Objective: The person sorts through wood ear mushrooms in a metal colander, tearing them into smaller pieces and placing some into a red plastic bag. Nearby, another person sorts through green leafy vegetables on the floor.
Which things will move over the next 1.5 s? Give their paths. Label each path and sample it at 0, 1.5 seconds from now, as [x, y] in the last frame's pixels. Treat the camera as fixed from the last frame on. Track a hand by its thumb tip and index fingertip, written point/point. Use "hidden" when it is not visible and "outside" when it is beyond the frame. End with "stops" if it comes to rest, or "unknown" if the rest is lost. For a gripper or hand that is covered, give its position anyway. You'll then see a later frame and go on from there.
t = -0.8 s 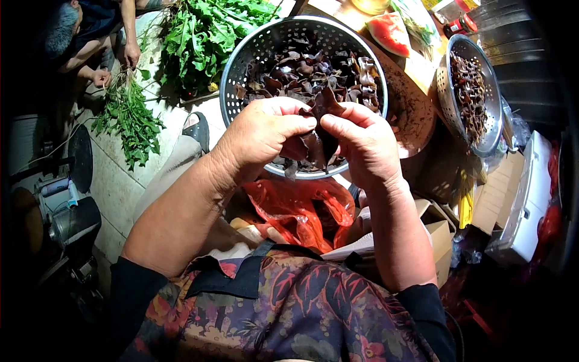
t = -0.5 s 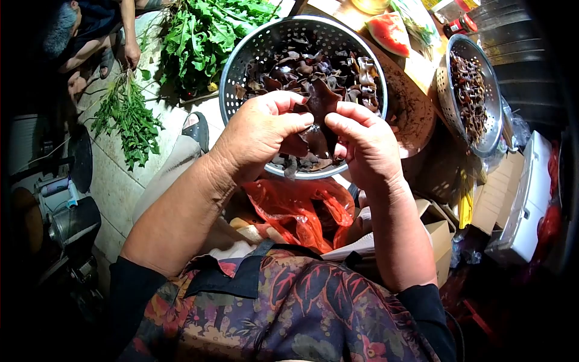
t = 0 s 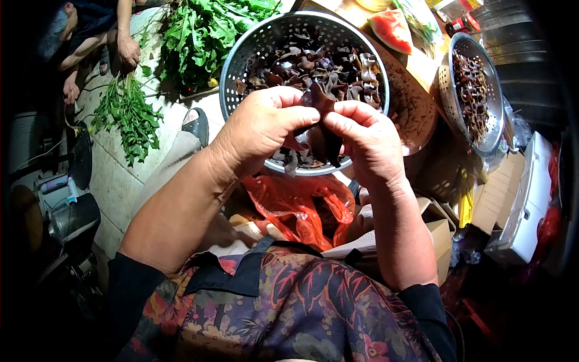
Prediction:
left hand: [316, 112]/[320, 111] [308, 106]/[312, 100]
right hand: [332, 116]/[329, 112] [355, 103]/[352, 101]

